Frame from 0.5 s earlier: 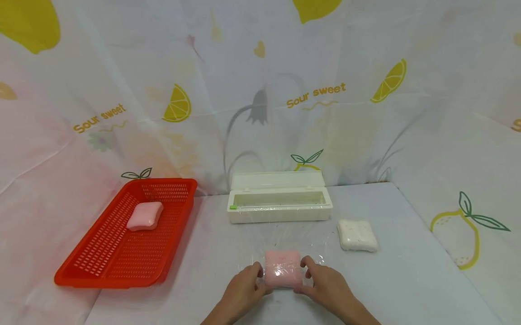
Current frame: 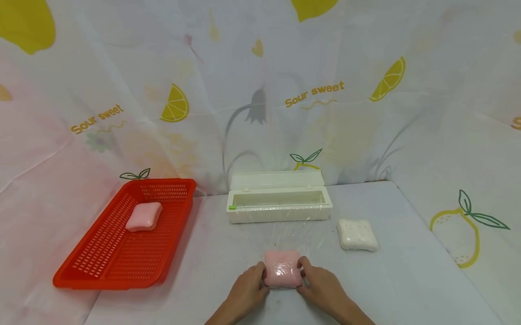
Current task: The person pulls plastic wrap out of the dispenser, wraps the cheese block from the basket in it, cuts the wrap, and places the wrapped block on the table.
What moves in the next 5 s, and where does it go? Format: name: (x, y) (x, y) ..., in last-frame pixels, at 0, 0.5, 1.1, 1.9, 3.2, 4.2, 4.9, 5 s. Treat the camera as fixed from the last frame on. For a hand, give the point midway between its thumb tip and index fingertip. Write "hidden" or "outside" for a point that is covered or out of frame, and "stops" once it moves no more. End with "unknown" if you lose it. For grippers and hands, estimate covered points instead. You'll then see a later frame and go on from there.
pink cheese block: (282, 269) (281, 258) (280, 234) (280, 227) stops
clear plastic wrap sheet: (282, 255) (281, 245) (281, 231) (280, 226) stops
left hand: (264, 286) (262, 265) (264, 231) (265, 220) (230, 207) stops
right hand: (293, 281) (291, 265) (289, 230) (288, 220) (292, 217) (231, 205) stops

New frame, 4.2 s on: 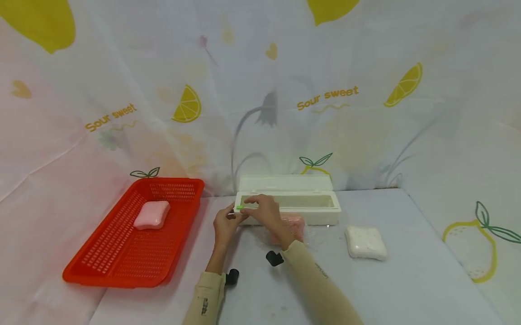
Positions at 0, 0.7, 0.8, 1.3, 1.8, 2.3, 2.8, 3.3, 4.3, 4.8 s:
green slide cutter: (240, 208) (243, 208) (243, 208) (246, 209) (297, 208) (334, 207) stops
left hand: (236, 208) (235, 210) (236, 210) (236, 211) (237, 210) (236, 210) (238, 210) (248, 214) (249, 216) (254, 222)
right hand: (238, 207) (239, 209) (240, 209) (244, 209) (295, 210) (333, 210) (333, 209) (334, 213) (329, 212) (323, 218)

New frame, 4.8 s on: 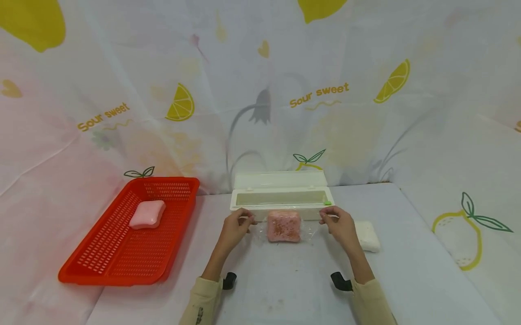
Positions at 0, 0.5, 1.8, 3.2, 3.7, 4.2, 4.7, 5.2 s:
pink cheese block: (283, 227) (283, 227) (282, 231) (283, 230) (282, 240) (283, 269) stops
clear plastic wrap sheet: (283, 226) (283, 225) (283, 231) (283, 230) (282, 240) (283, 269) stops
left hand: (249, 218) (251, 229) (258, 237) (262, 225) (267, 222) (280, 242) (281, 248) (270, 275)
right hand: (317, 213) (313, 219) (304, 229) (295, 237) (291, 261) (283, 299) (281, 306) (286, 293)

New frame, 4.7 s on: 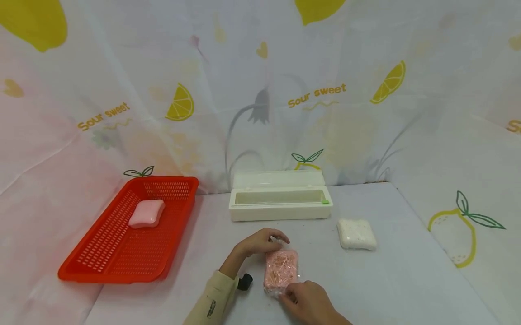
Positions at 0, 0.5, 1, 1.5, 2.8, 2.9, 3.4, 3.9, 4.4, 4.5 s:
left hand: (280, 246) (268, 272) (270, 302) (273, 300) (271, 278) (270, 277) (269, 275) (282, 281) (282, 290) (277, 285)
right hand: (279, 303) (284, 290) (280, 298) (279, 299) (282, 280) (283, 280) (282, 280) (288, 274) (302, 262) (303, 262)

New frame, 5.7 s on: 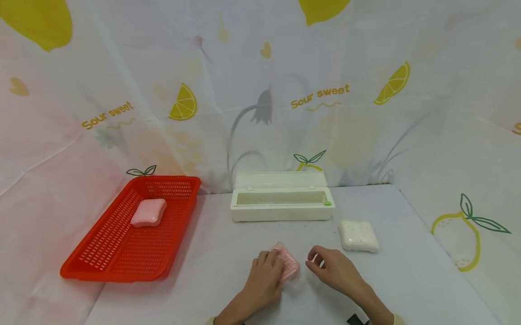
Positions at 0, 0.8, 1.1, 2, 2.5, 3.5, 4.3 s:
left hand: (276, 278) (273, 276) (270, 282) (273, 287) (278, 274) (281, 262) (272, 277)
right hand: (303, 265) (298, 273) (296, 282) (283, 293) (282, 280) (281, 269) (283, 282)

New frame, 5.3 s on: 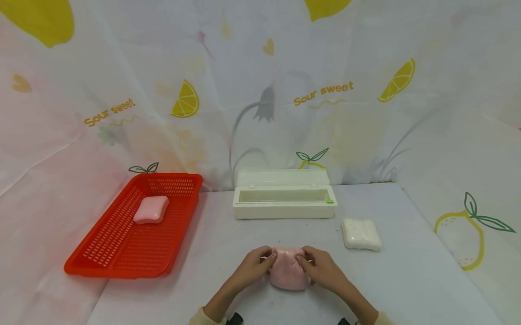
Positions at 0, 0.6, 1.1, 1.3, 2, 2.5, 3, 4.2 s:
pink cheese block: (288, 269) (288, 273) (288, 274) (288, 273) (291, 271) (343, 265) (365, 267) (363, 267)
clear plastic wrap sheet: (288, 269) (288, 273) (288, 274) (288, 273) (291, 271) (343, 265) (365, 267) (363, 267)
left hand: (274, 258) (277, 266) (278, 280) (278, 279) (274, 270) (271, 270) (267, 268) (245, 199)
right hand: (291, 262) (290, 263) (289, 279) (289, 279) (290, 276) (341, 268) (366, 274) (323, 221)

